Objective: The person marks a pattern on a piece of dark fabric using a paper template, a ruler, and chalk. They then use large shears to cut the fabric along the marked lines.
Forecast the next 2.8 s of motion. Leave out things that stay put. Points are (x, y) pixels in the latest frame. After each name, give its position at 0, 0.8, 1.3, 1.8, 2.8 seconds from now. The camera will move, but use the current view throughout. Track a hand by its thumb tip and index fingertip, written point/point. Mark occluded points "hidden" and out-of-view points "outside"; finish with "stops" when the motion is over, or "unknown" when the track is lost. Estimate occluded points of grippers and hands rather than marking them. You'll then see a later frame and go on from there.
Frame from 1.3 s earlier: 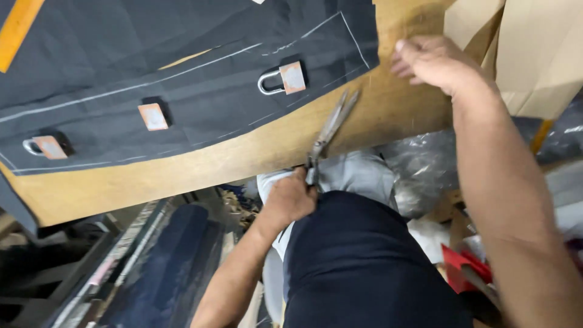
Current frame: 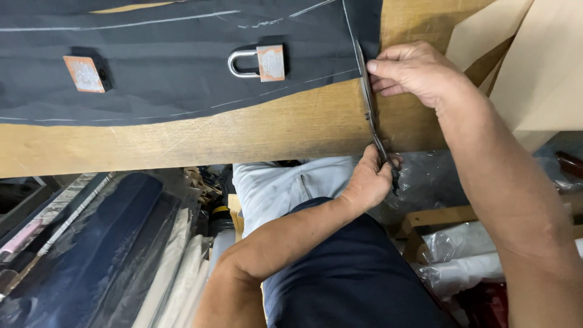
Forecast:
large metal shears: (372, 122) (370, 121) (369, 119) (368, 103) (363, 88)
left hand: (388, 163)/(392, 150) (389, 163)/(392, 150) (385, 166)/(391, 153) (387, 149)/(391, 136) (379, 138)/(386, 123)

